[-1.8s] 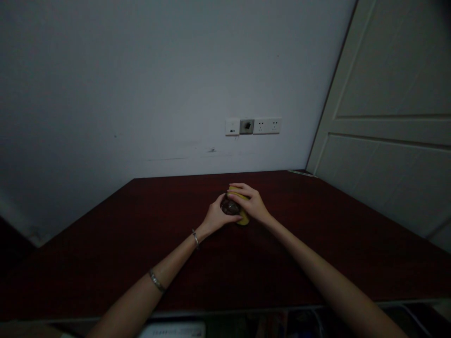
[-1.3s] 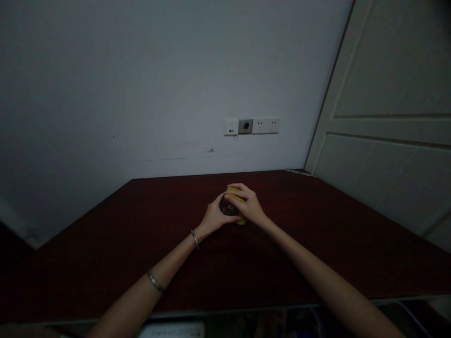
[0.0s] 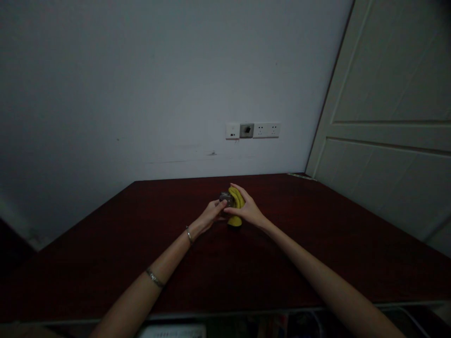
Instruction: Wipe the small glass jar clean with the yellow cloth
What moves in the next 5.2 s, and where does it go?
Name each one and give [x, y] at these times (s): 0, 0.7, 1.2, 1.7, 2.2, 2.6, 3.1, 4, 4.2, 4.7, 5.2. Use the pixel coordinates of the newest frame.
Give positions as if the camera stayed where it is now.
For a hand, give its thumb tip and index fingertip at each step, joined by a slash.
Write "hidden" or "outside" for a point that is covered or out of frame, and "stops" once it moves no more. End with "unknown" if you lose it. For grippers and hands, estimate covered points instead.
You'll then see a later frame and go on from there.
small glass jar: [226, 201] [225, 203] [224, 204] [225, 203] [226, 203] [226, 204] [227, 206] [226, 207] [229, 208] [230, 210] [229, 206]
yellow cloth: [236, 205] [236, 207] [235, 208] [235, 206] [236, 207] [237, 209] [239, 212] [237, 209] [240, 211] stops
left hand: [228, 202]/[232, 203] [233, 218]/[228, 199] [234, 217]/[226, 196] [235, 217]/[226, 195] [236, 216]/[226, 194] [236, 219]/[227, 195] [237, 221]/[229, 196] [237, 223]/[229, 195] [238, 225]/[230, 196] [238, 227]/[231, 197] [238, 221]/[231, 197]
right hand: [227, 211]/[232, 184] [227, 204]/[230, 188] [231, 201]/[226, 194] [231, 199]/[227, 193] [232, 199]/[228, 192] [233, 196]/[229, 190] [233, 195]/[229, 190] [229, 201]/[225, 196] [230, 199]/[225, 194] [229, 198]/[226, 194] [235, 194]/[230, 190]

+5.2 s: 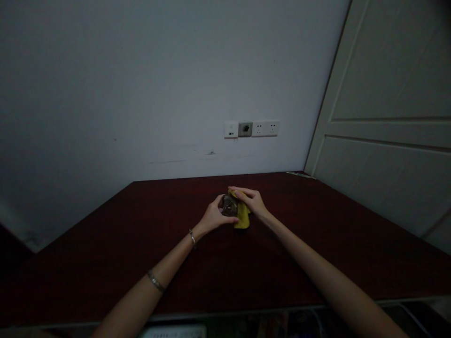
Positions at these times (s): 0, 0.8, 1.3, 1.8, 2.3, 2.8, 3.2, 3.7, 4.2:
yellow cloth: [242, 211] [237, 208] [236, 206] [231, 200] [231, 200] [234, 201] [238, 207] stops
left hand: [238, 221]/[232, 197] [235, 213]/[228, 197] [236, 215]/[228, 196] [236, 216]/[227, 196] [235, 217]/[228, 197] [237, 219]/[229, 198] [240, 222]/[232, 199] [236, 211]/[231, 200] [229, 202]/[231, 202]
right hand: [235, 193]/[231, 189] [230, 203]/[225, 196] [230, 201]/[225, 195] [228, 205]/[222, 201] [226, 206]/[220, 202] [227, 205]/[222, 202] [228, 200]/[225, 197] [237, 190]/[231, 188] [227, 214]/[228, 187]

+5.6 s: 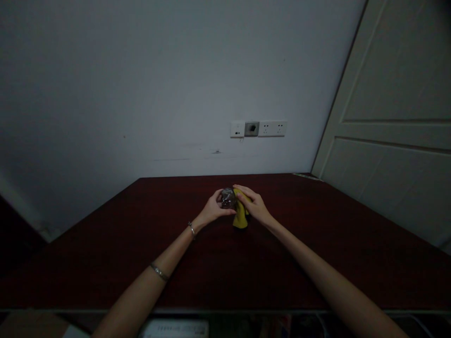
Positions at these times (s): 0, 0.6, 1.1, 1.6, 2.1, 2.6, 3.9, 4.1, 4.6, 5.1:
small glass jar: [228, 199] [233, 203] [231, 203] [233, 204] [234, 208] [235, 208] [230, 200] [233, 201] [230, 200] [227, 197]
left hand: [235, 213]/[229, 192] [238, 219]/[233, 194] [238, 219]/[233, 194] [238, 219]/[234, 194] [239, 223]/[235, 196] [241, 223]/[236, 196] [238, 211]/[233, 196] [239, 213]/[235, 197] [237, 209]/[233, 197] [234, 204]/[230, 194]

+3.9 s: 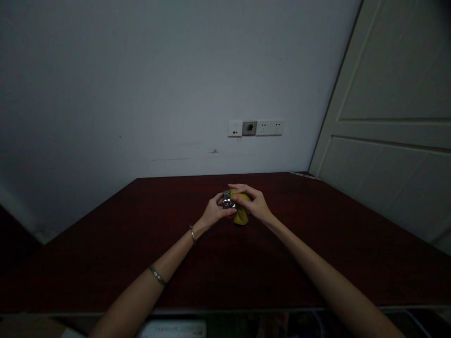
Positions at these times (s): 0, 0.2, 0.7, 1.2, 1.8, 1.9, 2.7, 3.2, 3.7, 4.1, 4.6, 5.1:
small glass jar: [228, 200] [231, 202] [228, 200] [225, 197] [224, 203] [227, 204] [232, 209] [235, 211] [227, 200] stops
left hand: [236, 211]/[231, 196] [237, 213]/[233, 197] [235, 210]/[231, 197] [232, 204]/[228, 195] [237, 215]/[231, 197] [238, 217]/[231, 197] [240, 223]/[235, 200] [242, 226]/[236, 200] [236, 207]/[231, 198] [236, 209]/[232, 199] stops
right hand: [235, 198]/[236, 195] [237, 193]/[237, 191] [236, 194]/[236, 192] [235, 198]/[235, 195] [230, 206]/[227, 203] [231, 203]/[228, 199] [230, 204]/[227, 203] [234, 195]/[232, 194] [234, 201]/[233, 198] [235, 198]/[235, 196] [233, 200]/[233, 198] [234, 203]/[233, 201]

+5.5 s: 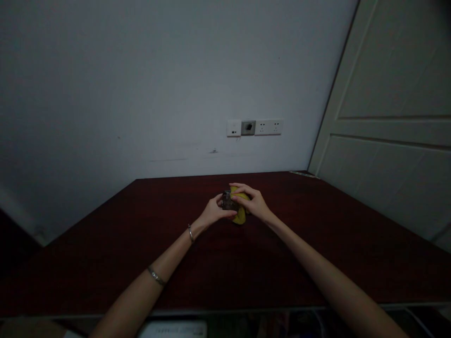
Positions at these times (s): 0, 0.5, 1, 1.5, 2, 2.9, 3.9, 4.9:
left hand: [237, 213]/[233, 196] [237, 215]/[233, 195] [236, 214]/[229, 193] [237, 211]/[234, 197] [234, 206]/[233, 201] [230, 205]/[230, 203] [236, 213]/[233, 202] [238, 216]/[235, 202]
right hand: [234, 199]/[233, 196] [233, 197]/[233, 195] [233, 199]/[232, 197] [235, 198]/[233, 195] [234, 200]/[234, 197] [235, 200]/[235, 197] [230, 206]/[225, 205] [234, 192]/[234, 191]

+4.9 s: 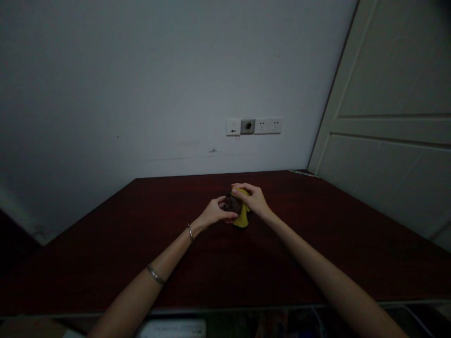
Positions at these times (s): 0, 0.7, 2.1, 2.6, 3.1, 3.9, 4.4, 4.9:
small glass jar: [233, 205] [227, 198] [226, 200] [223, 198] [223, 199] [223, 200] [221, 199] [227, 202]
yellow cloth: [242, 208] [237, 202] [236, 203] [234, 203] [234, 203] [234, 203] [233, 199] [237, 206]
left hand: [238, 216]/[235, 202] [228, 199]/[230, 204] [233, 215]/[229, 195] [232, 210]/[227, 193] [233, 210]/[227, 193] [235, 212]/[228, 192] [234, 211]/[227, 193] [235, 215]/[230, 192]
right hand: [234, 191]/[233, 190] [230, 210]/[231, 181] [230, 201]/[230, 186] [232, 199]/[228, 192] [230, 202]/[227, 197] [231, 201]/[228, 196] [229, 204]/[225, 199] [233, 196]/[230, 192]

